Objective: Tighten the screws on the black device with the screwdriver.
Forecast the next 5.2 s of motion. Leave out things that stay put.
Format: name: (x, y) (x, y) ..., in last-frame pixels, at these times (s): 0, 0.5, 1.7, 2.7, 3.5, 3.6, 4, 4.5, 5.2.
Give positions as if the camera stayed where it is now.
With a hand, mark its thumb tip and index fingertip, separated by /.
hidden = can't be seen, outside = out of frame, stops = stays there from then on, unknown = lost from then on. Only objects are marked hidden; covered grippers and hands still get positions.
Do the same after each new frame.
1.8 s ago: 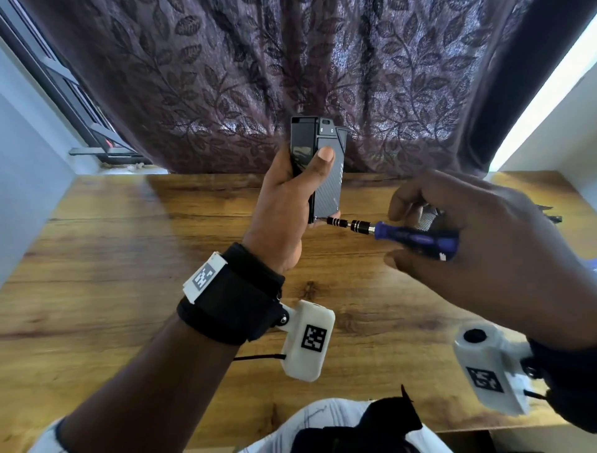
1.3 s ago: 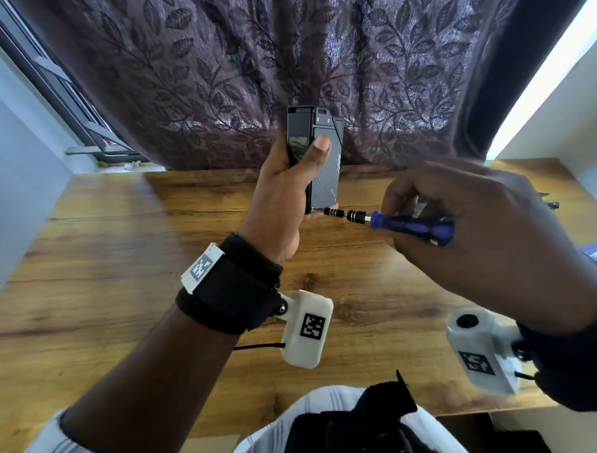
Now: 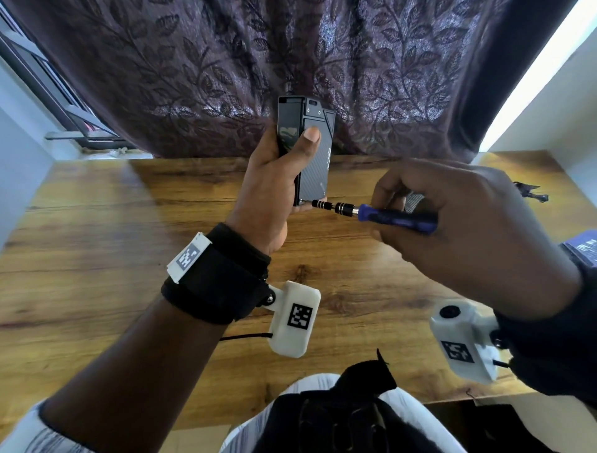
black rectangular device with textured panel: (309, 151) (312, 153) (316, 153) (319, 155) (316, 143) (314, 141) (316, 142) (315, 140) (319, 144)
left hand: (314, 128)/(312, 122) (314, 134)/(314, 125) (317, 135)/(321, 124) (322, 136)/(326, 127) (319, 123)/(323, 116) stops
right hand: (369, 232)/(379, 212) (372, 201)/(399, 232) (380, 197)/(404, 233) (370, 237)/(395, 221) (375, 235)/(386, 212) (374, 209)/(389, 222) (380, 203)/(392, 217) (373, 204)/(392, 233) (379, 200)/(405, 232)

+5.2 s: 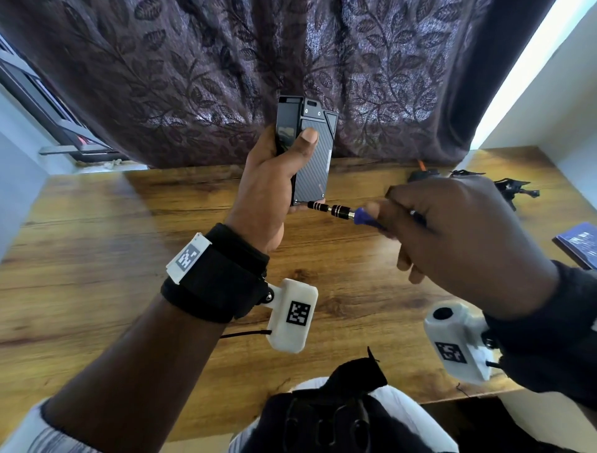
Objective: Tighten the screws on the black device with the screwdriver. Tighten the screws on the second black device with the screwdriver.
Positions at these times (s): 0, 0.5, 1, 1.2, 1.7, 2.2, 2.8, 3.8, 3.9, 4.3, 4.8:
black rectangular device with textured panel: (308, 151) (302, 157) (254, 208) (244, 222) (229, 218) (225, 216) (226, 215) (219, 217) stops
blue-handled precision screwdriver: (363, 217) (355, 222) (351, 240) (356, 249) (357, 250) (361, 250) (389, 237) (407, 210) (406, 209) (382, 202) (373, 195)
black rectangular device with carbon-fiber panel: (405, 206) (405, 206) (405, 206) (405, 206) (405, 206) (405, 206) (405, 206) (403, 200) (399, 202) (357, 202) (317, 206)
left hand: (307, 134)/(310, 127) (303, 140)/(303, 131) (244, 187)/(252, 192) (236, 202)/(246, 212) (221, 199)/(221, 213) (241, 215)/(209, 211) (247, 224)/(214, 193) (242, 217)/(209, 202) (242, 220)/(210, 207) (304, 182)/(304, 189) (276, 161)/(326, 174)
right hand: (366, 205)/(394, 236) (355, 213)/(377, 242) (352, 250)/(348, 249) (359, 258)/(355, 254) (359, 257)/(356, 253) (364, 255)/(360, 250) (392, 242)/(386, 246) (394, 217)/(422, 205) (394, 219)/(421, 202) (359, 212)/(388, 189) (358, 219)/(361, 195)

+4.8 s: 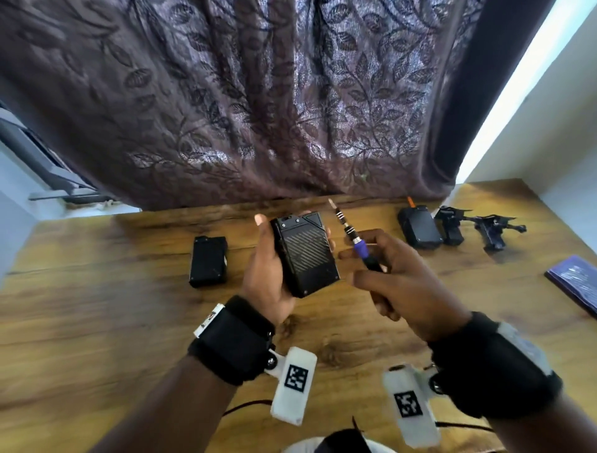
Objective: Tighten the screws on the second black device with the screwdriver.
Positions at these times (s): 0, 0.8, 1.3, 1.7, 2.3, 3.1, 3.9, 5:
blue-handled precision screwdriver: (360, 248) (372, 256) (374, 258) (375, 259) (397, 260) (403, 261) (417, 270) (418, 266)
black rectangular device with carbon-fiber panel: (306, 254) (313, 255) (311, 256) (311, 259) (304, 272) (307, 273) (313, 279) (317, 274)
left hand: (263, 214)/(315, 222) (250, 204)/(315, 206) (249, 201)/(318, 208) (252, 202)/(320, 208) (277, 211)/(317, 222) (299, 209)/(325, 219) (304, 217)/(332, 225) (307, 214)/(332, 221)
right hand: (347, 272)/(349, 247) (379, 277)/(373, 235) (380, 281)/(373, 241) (386, 280)/(379, 240) (407, 269)/(386, 240) (407, 269)/(408, 276) (422, 257)/(442, 302) (406, 281)/(418, 278)

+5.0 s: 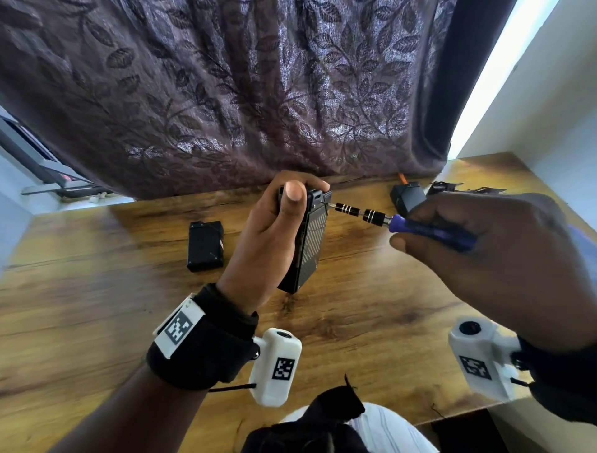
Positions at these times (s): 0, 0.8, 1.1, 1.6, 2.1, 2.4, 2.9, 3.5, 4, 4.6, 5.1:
blue-handled precision screwdriver: (401, 224) (393, 226) (375, 228) (361, 231) (365, 236) (367, 238) (372, 242) (391, 245) (396, 242) (391, 243) (391, 245)
black rectangular device with carbon-fiber panel: (307, 240) (295, 241) (293, 238) (304, 242) (307, 245) (308, 248) (305, 252) stops
left hand: (293, 180)/(320, 191) (279, 181)/(310, 196) (252, 177)/(305, 190) (258, 180)/(316, 193) (260, 180)/(319, 195) (264, 185)/(322, 199) (270, 190)/(319, 205) (288, 191)/(321, 207) (291, 189)/(324, 203) (286, 193)/(319, 203) (292, 192)/(322, 206)
right hand: (390, 239)/(403, 237) (390, 233)/(389, 243) (382, 242)/(367, 223) (370, 246)/(353, 223) (370, 251)/(356, 231) (373, 251)/(359, 231) (378, 254)/(362, 239) (384, 271)/(408, 246) (389, 248)/(409, 261) (380, 253)/(404, 252) (379, 278)/(405, 243)

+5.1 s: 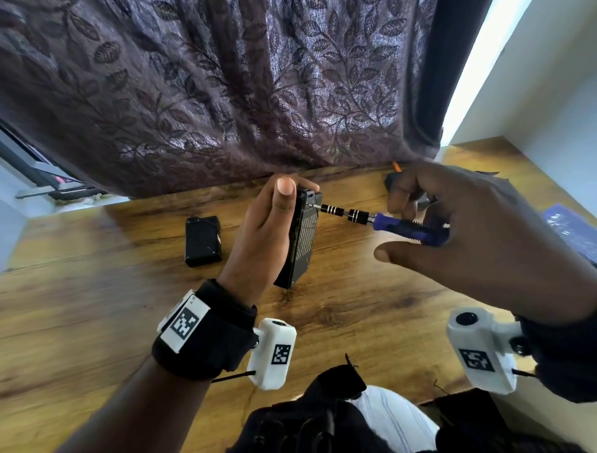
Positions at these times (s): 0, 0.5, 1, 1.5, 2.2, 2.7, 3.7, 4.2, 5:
blue-handled precision screwdriver: (382, 222) (378, 222) (381, 225) (380, 225) (378, 222) (373, 227) (364, 218) (365, 216) (376, 214)
left hand: (283, 176)/(315, 191) (277, 174)/(311, 189) (280, 178)/(312, 192) (275, 179)/(309, 191) (278, 178)/(310, 191) (279, 179)/(308, 192) (268, 182)/(306, 193) (264, 176)/(301, 192) (278, 181)/(311, 194)
right hand: (371, 255)/(395, 220) (369, 245)/(391, 229) (376, 208)/(407, 241) (383, 205)/(415, 244) (370, 240)/(390, 225) (381, 252)/(386, 230) (359, 242)/(372, 207) (367, 242)/(381, 210) (370, 209)/(386, 211)

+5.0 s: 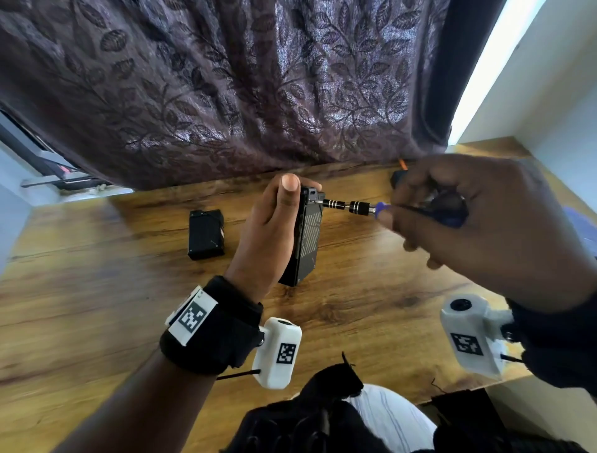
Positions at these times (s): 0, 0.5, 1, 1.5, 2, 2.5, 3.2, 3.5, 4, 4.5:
blue-handled precision screwdriver: (384, 211) (372, 212) (377, 220) (382, 227) (396, 216) (391, 226) (390, 228) (389, 231) (381, 226) (390, 220)
black rectangular device with carbon-fiber panel: (304, 235) (296, 229) (286, 231) (292, 221) (289, 195) (272, 167) (271, 170) (273, 175) (275, 168) (282, 150)
left hand: (284, 175)/(317, 190) (272, 166)/(309, 184) (273, 187)/(284, 196) (268, 194)/(302, 203) (310, 228)/(291, 180) (298, 209)/(269, 152) (297, 211)/(268, 156) (298, 213)/(268, 158) (248, 151)/(271, 145) (266, 137)/(281, 125)
right hand: (379, 206)/(395, 208) (372, 198)/(393, 231) (381, 229)/(378, 224) (399, 246)/(386, 226) (404, 226)/(395, 203) (408, 238)/(387, 213) (407, 237)/(388, 213) (400, 243)/(388, 218) (398, 239)/(396, 224) (387, 246)/(404, 215)

